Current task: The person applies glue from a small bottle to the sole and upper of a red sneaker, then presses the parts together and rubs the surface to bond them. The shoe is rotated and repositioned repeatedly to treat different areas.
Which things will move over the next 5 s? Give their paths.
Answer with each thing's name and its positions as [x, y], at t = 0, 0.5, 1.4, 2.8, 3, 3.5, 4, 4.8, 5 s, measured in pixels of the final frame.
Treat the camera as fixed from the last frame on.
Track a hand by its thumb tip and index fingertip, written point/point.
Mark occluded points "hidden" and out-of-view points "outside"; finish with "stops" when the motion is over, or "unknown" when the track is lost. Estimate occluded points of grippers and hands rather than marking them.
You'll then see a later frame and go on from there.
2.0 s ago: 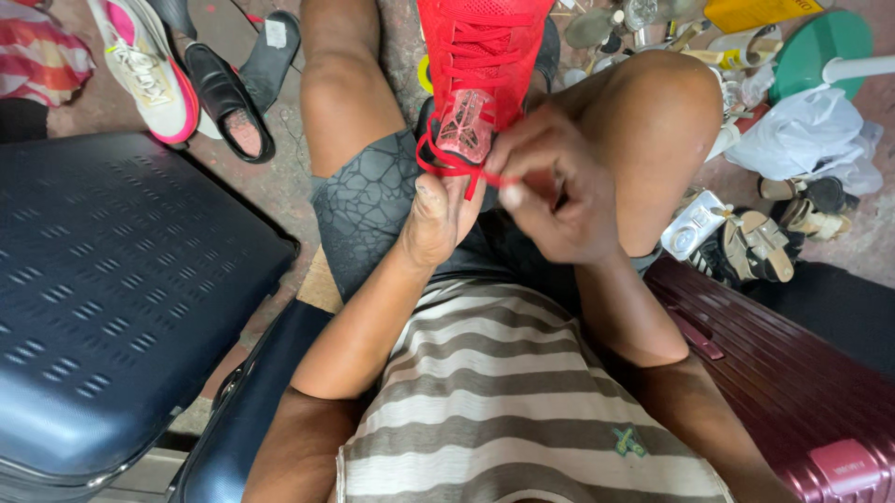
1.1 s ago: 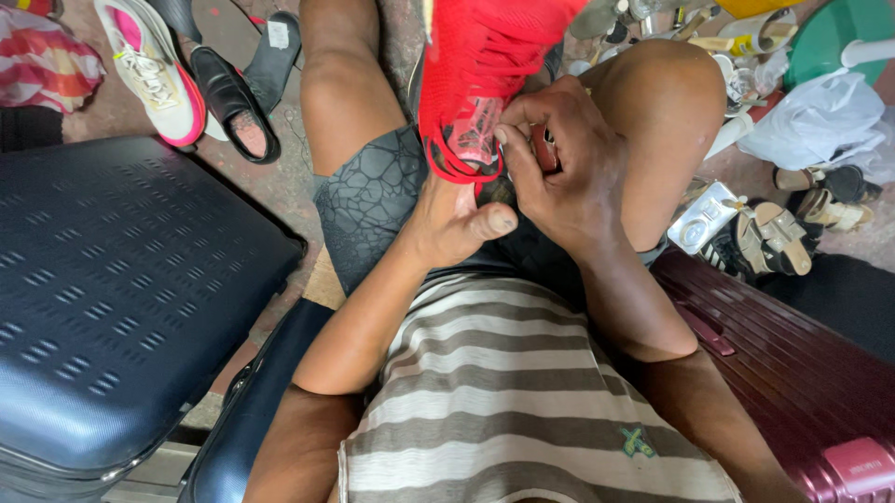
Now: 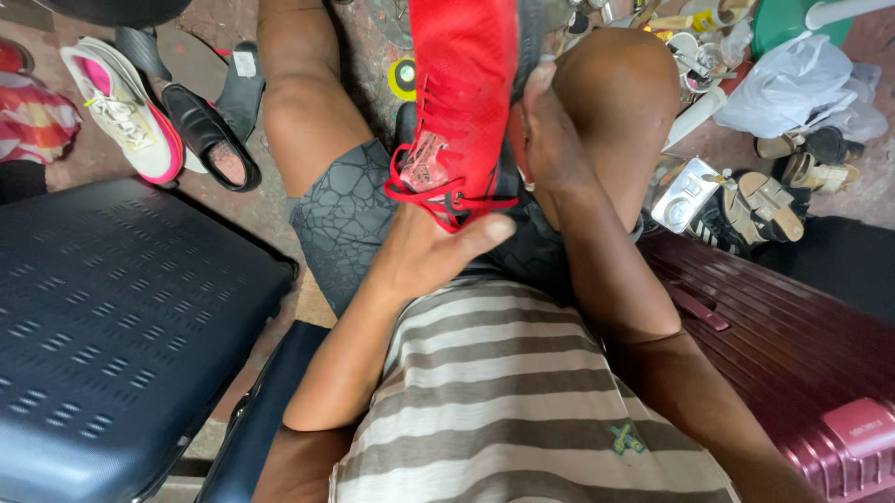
red sneaker: [464, 91] [459, 105] [414, 63] [511, 55] [499, 52] [502, 46] [517, 56] stops
small translucent glue bottle: hidden hidden hidden [657, 77] [648, 87] [624, 75] [624, 78] [626, 78] [633, 77]
left hand: [501, 229]/[490, 172] [476, 214]/[470, 196] [477, 223]/[457, 195] [503, 178]/[456, 151] [491, 170]/[451, 156] [489, 164]/[426, 155] [503, 167]/[442, 158] [504, 171]/[425, 168] [507, 172]/[429, 167]
right hand: [547, 68]/[517, 116] [550, 76]/[513, 77] [532, 104]/[552, 91] [657, 95]/[677, 48] [652, 101]/[665, 58] [625, 86]/[651, 43] stops

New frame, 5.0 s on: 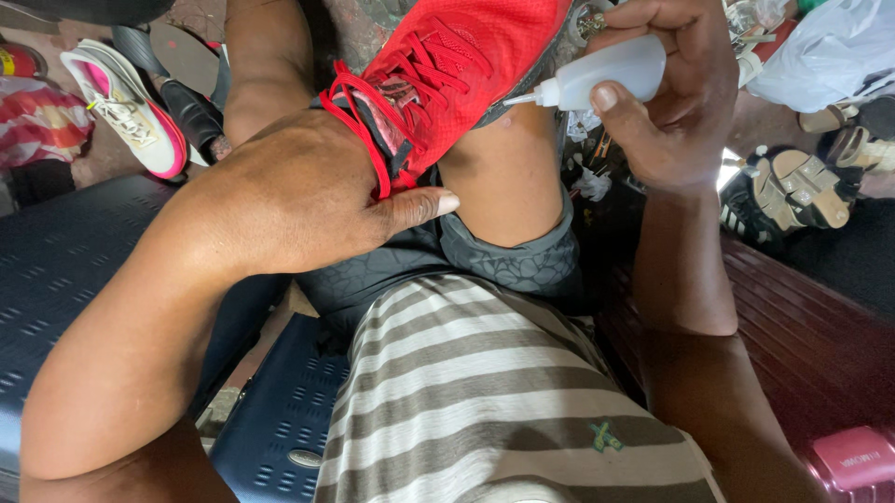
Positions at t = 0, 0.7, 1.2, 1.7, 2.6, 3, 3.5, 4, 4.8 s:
red sneaker: [454, 70] [460, 72] [460, 72] [460, 73] [460, 79] [488, 76] [490, 73] [492, 69] [472, 85]
small translucent glue bottle: [604, 74] [602, 74] [616, 77] [608, 75] [597, 64] [604, 41] [611, 41] [616, 21] [615, 43]
left hand: [442, 203]/[367, 195] [444, 209]/[358, 198] [443, 211]/[353, 200] [444, 213]/[349, 202] [480, 224]/[460, 191] [502, 220]/[488, 194] [502, 220]/[496, 187] [508, 231]/[505, 191] [518, 238]/[490, 198]
right hand: [593, 90]/[629, 29] [591, 88]/[629, 30] [597, 91]/[642, 26] [593, 88]/[635, 26] [560, 75]/[604, 29] [555, 59]/[592, 29] [553, 56]/[598, 12] [561, 41]/outside [576, 59]/[576, 37]

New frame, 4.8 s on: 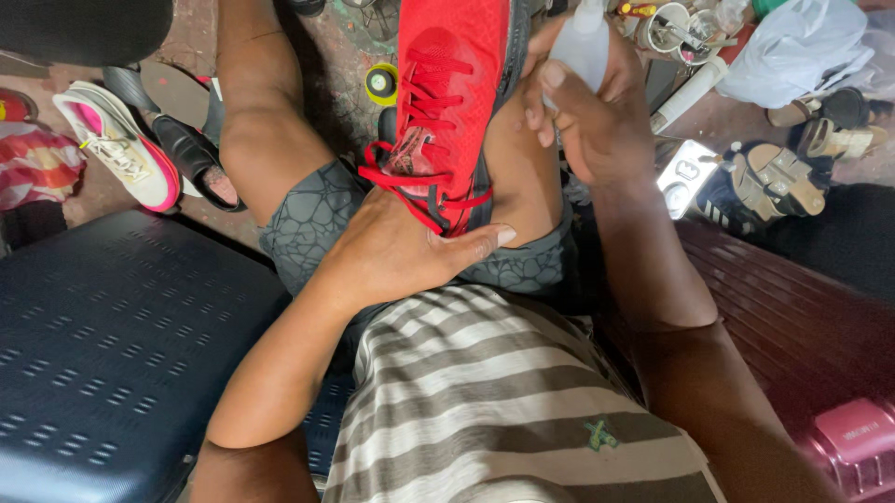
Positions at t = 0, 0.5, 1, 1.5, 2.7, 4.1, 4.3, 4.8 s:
red sneaker: [450, 98] [460, 98] [473, 99] [473, 101] [471, 96] [540, 120] [538, 130] [526, 124]
small translucent glue bottle: [580, 50] [585, 64] [601, 57] [604, 57] [626, 52] [652, 52] [636, 48] [611, 53]
left hand: [505, 239]/[476, 203] [521, 235]/[517, 199] [529, 232]/[510, 187] [529, 236]/[521, 194] [507, 243]/[474, 205] [595, 273]/[571, 215] [582, 288]/[561, 227] [590, 279]/[563, 209]
right hand: [546, 67]/[544, 47] [530, 77]/[560, 54] [549, 69]/[575, 41] [551, 62]/[576, 44] [563, 57]/[584, 44] [625, 63]/[597, 33] [629, 75]/[589, 25] [596, 91]/[566, 21]

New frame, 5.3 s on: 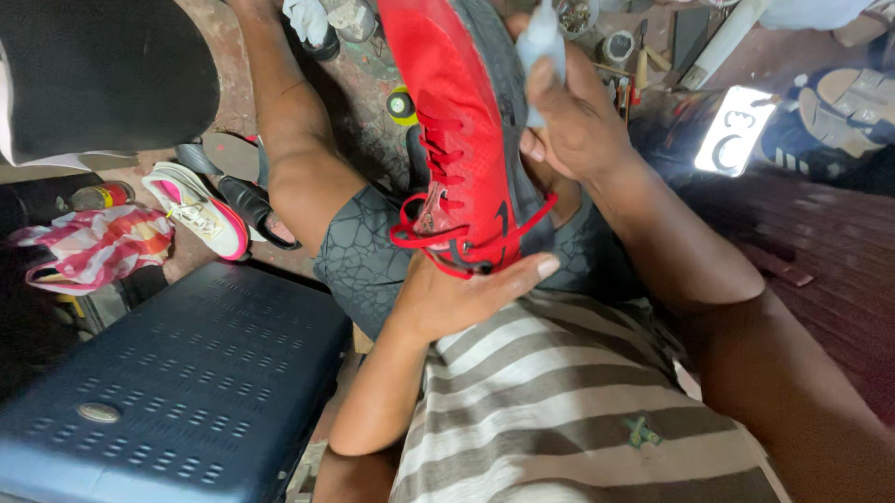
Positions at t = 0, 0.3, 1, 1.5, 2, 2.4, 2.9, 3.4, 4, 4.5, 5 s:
red sneaker: [468, 137] [436, 157] [387, 184] [394, 184] [392, 185] [392, 184] [398, 180] [395, 182] [400, 179] [383, 169] [387, 153]
small translucent glue bottle: [540, 50] [574, 79] [544, 122] [535, 117] [524, 122] [524, 120] [529, 116] [526, 118] [537, 116] [592, 57] [533, 62]
left hand: [547, 270]/[514, 245] [476, 308]/[447, 255] [392, 346]/[355, 309] [398, 341]/[356, 306] [405, 341]/[334, 325] [403, 339]/[337, 322] [403, 335]/[340, 313] [405, 334]/[347, 308] [404, 334]/[345, 314] [430, 300]/[405, 237] [462, 275]/[429, 239]
right hand: [545, 74]/[500, 37] [577, 86]/[543, 76] [530, 157]/[558, 82] [532, 136]/[553, 75] [521, 141]/[544, 82] [518, 140]/[543, 82] [522, 137]/[552, 76] [518, 141]/[550, 76] [536, 123]/[556, 64] [587, 60]/[596, 26] [521, 70]/[529, 59]

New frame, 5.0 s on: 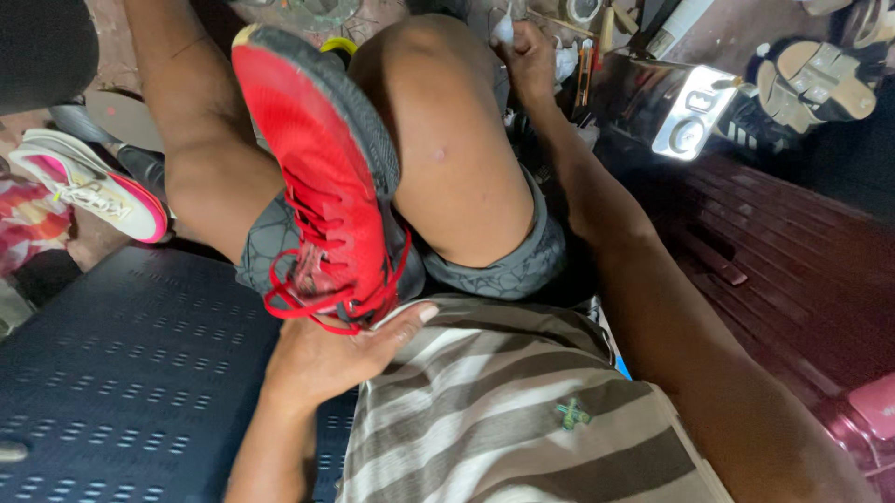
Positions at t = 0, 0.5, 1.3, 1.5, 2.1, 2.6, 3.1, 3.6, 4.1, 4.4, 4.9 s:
red sneaker: [333, 175] [348, 178] [355, 170] [351, 172] [354, 174] [354, 180] [349, 176] [354, 177] [353, 180] [349, 184] [237, 179]
left hand: [424, 315]/[387, 272] [438, 298]/[429, 277] [444, 309]/[422, 251] [442, 309]/[418, 246] [449, 305]/[418, 245] [450, 307]/[418, 236] [450, 304]/[416, 239] [447, 300]/[415, 250] [454, 297]/[415, 229] [447, 294]/[406, 239] [335, 293]/[304, 253]
right hand: [490, 37]/[499, 24] [497, 29]/[513, 16] [389, 145]/[387, 94] [376, 153]/[387, 101] [381, 151]/[394, 111] [392, 155]/[398, 110] [392, 169]/[389, 102] [391, 173]/[387, 112] [387, 147]/[415, 131] [369, 155]/[432, 156] [567, 22]/[551, 37]

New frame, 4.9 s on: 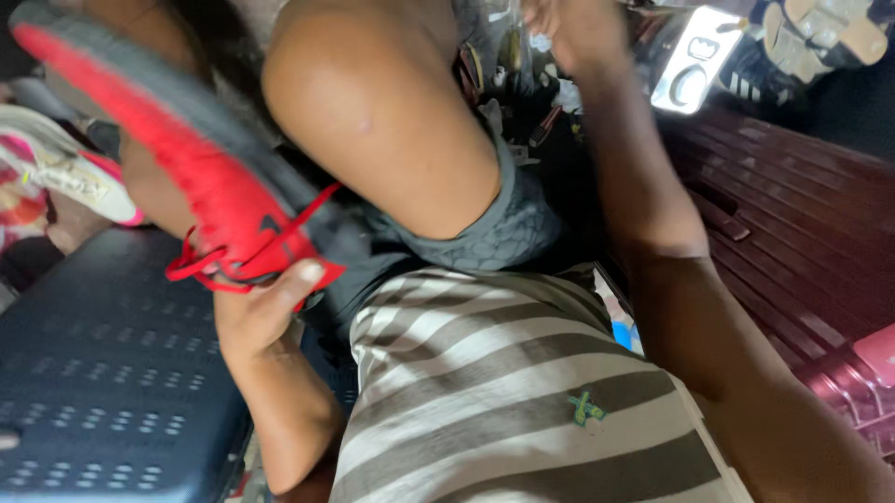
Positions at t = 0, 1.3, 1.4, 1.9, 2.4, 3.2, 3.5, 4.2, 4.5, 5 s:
red sneaker: [196, 161] [265, 147] [231, 149] [231, 159] [239, 153] [222, 183] [220, 191] [221, 190] [239, 179] [229, 187]
reddish-brown sandpaper piece: hidden [465, 1] [466, 11] [254, 98] [265, 114] [246, 109] [239, 108] [267, 145] [293, 116] [266, 137]
left hand: [313, 273]/[277, 235] [373, 284]/[356, 259] [353, 284]/[312, 218] [363, 279]/[325, 220] [370, 277]/[341, 230] [327, 283]/[303, 220] [315, 292]/[299, 233] [351, 304]/[317, 219] [367, 294]/[338, 236] [363, 294]/[321, 227]
right hand: outside [455, 15]/[467, 17] outside/[473, 7] [265, 116]/[305, 110] [248, 106]/[285, 96] [210, 44]/[245, 36] [224, 86]/[252, 73] [214, 82]/[262, 77] [243, 40]/[290, 50] [229, 107]/[279, 104]

